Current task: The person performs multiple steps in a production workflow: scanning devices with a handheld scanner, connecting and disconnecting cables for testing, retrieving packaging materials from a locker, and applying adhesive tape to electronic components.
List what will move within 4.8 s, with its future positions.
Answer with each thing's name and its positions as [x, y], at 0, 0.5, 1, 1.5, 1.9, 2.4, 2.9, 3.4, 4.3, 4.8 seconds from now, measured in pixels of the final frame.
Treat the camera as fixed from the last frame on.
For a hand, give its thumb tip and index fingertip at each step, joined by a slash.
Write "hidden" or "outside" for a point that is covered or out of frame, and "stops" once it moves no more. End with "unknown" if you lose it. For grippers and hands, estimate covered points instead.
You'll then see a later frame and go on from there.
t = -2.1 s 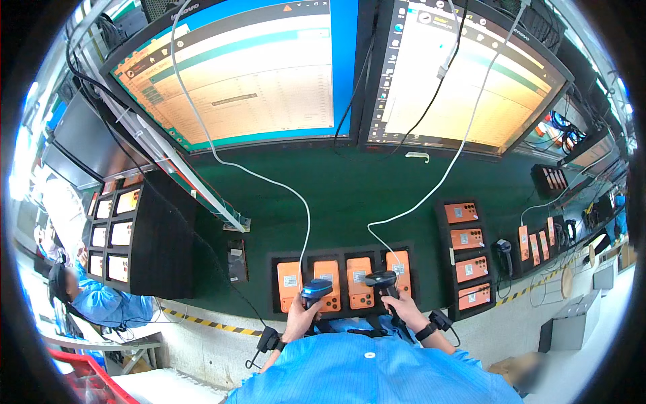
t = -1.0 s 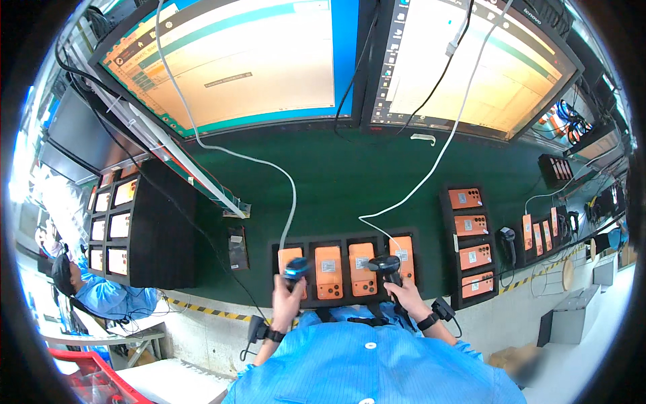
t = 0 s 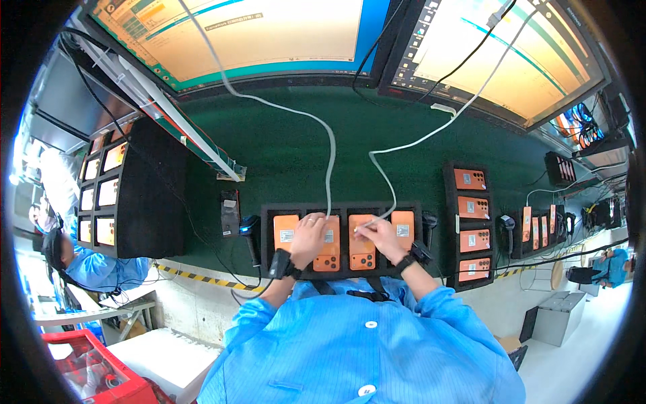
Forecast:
white USB cable: [278, 105] [270, 96] [256, 107] [265, 98] [270, 98] [321, 102] [305, 118] stops
white USB cable: [444, 126] [459, 133] [444, 137] [433, 134] [432, 135] [398, 126] stops
orange smartphone: [327, 244] [325, 247] [326, 249] [323, 247] [324, 245] [336, 226] [329, 222] stops
orange smartphone: [362, 242] [362, 242] [364, 243] [367, 244] [371, 245] [372, 239] [367, 222] stops
left hand: [323, 227]/[324, 220] [321, 214]/[321, 222] [318, 229]/[322, 227] [320, 230]/[320, 231] [320, 226]/[311, 208] [333, 198]/[330, 186] [331, 234]/[329, 230] [402, 293]/[406, 289] [503, 288]/[504, 280] [501, 234]/[500, 219]
right hand: [361, 230]/[358, 228] [373, 213]/[374, 214] [367, 214]/[372, 214] [376, 216]/[379, 218] [382, 225]/[383, 225] [378, 227]/[381, 212] [394, 209]/[395, 204] [415, 288]/[414, 286] [433, 353]/[430, 355] [471, 355]/[470, 355]

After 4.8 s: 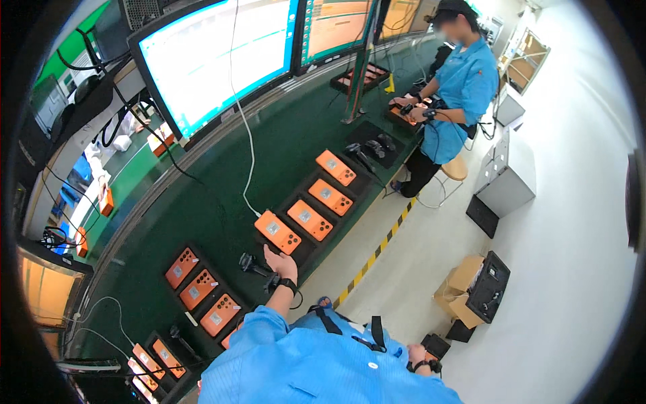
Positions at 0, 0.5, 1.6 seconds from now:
left hand: [281, 254]/[264, 245] [282, 259]/[263, 249] [283, 265]/[264, 261]
right hand: [405, 348]/[406, 347] [377, 249]/[378, 250] [356, 175]/[359, 172]

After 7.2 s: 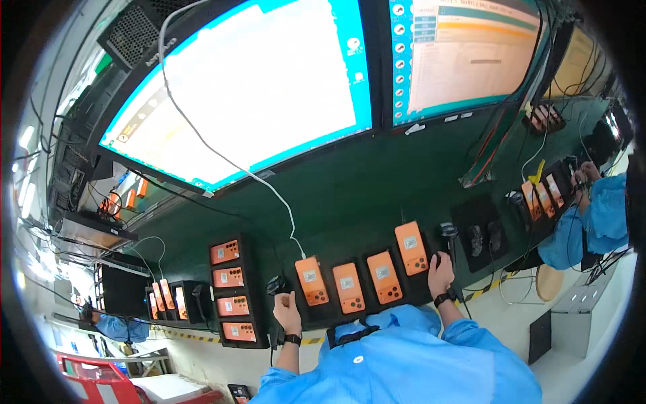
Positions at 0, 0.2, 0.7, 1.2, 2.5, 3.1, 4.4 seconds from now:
white USB cable: [217, 154] [217, 154] [217, 154] [217, 154] [244, 148] [267, 155] [287, 176]
thin black cable: [402, 212] [402, 212] hidden hidden [409, 212] [412, 228] hidden
orange smartphone: [412, 248] [412, 248] [412, 248] [412, 248] [415, 263] stops
left hand: [290, 293]/[289, 300] [293, 290]/[291, 298] [298, 293]/[296, 292] [301, 291]/[295, 292] [303, 250]/[294, 244] [307, 256]/[307, 262] [296, 285]/[286, 287]
right hand: [436, 256]/[440, 253] [436, 254]/[441, 251] [436, 255]/[441, 252] [435, 255]/[440, 252] [412, 224]/[415, 230] [413, 248]/[417, 251] [455, 247]/[456, 238]

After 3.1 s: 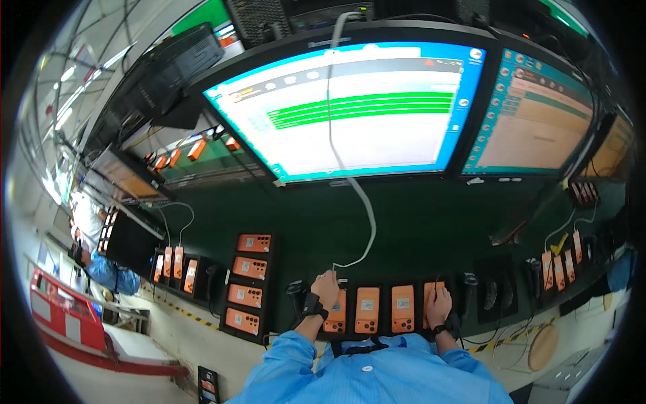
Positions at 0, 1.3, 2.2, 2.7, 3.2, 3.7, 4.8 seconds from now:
black barcode scanner: [297, 294] [306, 291] [356, 312] [351, 309] stops
black barcode scanner: [468, 287] [476, 288] [421, 309] [418, 306] [418, 310] [417, 307] [467, 291]
white USB cable: [343, 170] [353, 204] stops
thin black cable: [441, 271] hidden [462, 259] [462, 259] [462, 259] [462, 259] hidden
left hand: [334, 273]/[332, 279] [315, 297]/[303, 297] [359, 322]/[355, 318] [354, 318]/[353, 316] stops
right hand: [433, 291]/[436, 294] [468, 299]/[471, 292] [421, 327]/[418, 323] [419, 323]/[418, 328] [415, 326]/[417, 331] [414, 323]/[415, 327] [467, 291]/[459, 304]

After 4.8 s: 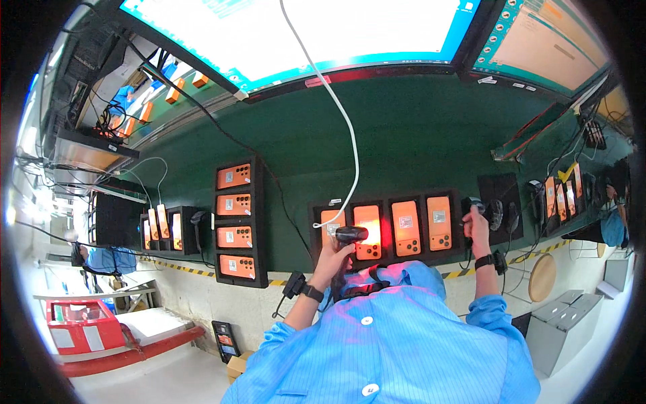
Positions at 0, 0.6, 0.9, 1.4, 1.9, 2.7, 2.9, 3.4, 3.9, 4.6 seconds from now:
black barcode scanner: [349, 236] [350, 240] [344, 239] [348, 238] [297, 240] [296, 229] stops
white USB cable: [338, 104] [338, 104] [338, 104] [338, 104] [338, 104] [362, 90] [362, 103] [417, 95] [397, 95] [415, 100]
thin black cable: hidden [420, 178] [418, 173] [425, 170] [449, 163] [429, 152] [439, 138] stops
orange smartphone: [406, 228] [406, 228] [406, 228] [406, 228] [412, 230] [409, 219] [408, 215] stops
left hand: [353, 247]/[350, 242] [355, 249]/[352, 246] [349, 249]/[344, 244] [353, 245]/[345, 243] [302, 249]/[289, 248] [355, 210]/[353, 209] [366, 211]/[363, 209] [360, 214]/[363, 212] [358, 224]/[362, 220] [359, 224]/[360, 223]
right hand: [473, 209]/[465, 223] [408, 200]/[409, 198] [409, 194]/[411, 193] [410, 193]/[413, 193] [420, 199]/[423, 199] [410, 200]/[412, 188] [414, 186]/[416, 178] [433, 218]/[435, 214] stops

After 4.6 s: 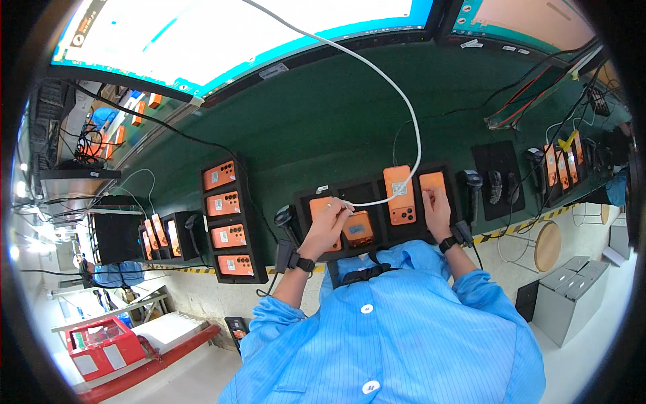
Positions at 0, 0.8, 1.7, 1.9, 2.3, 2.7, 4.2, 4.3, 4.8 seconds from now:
white USB cable: [150, 172] [150, 172] [150, 172] [150, 172] [150, 172] [144, 155] [155, 180] [163, 171] [167, 169]
orange smartphone: [159, 230] [159, 230] [159, 230] [159, 230] [159, 230] [174, 230] [167, 241] stops
white USB cable: [384, 77] [332, 54] [338, 141] stops
orange smartphone: [357, 228] [355, 198] [342, 203] stops
left hand: [347, 211]/[348, 210] [351, 175]/[341, 157] [287, 323]/[287, 323] [292, 337]/[291, 337] [279, 346]/[280, 347] [181, 286]/[182, 287] [150, 249]/[161, 243] [158, 247]/[168, 238] [168, 239]/[161, 226]
right hand: [426, 194]/[428, 191] [418, 213]/[419, 209] [227, 292]/[228, 289] [210, 300]/[210, 298] [166, 225]/[167, 221] [168, 209]/[174, 208] [150, 206]/[153, 209] [160, 207]/[163, 208] [166, 220]/[169, 213]

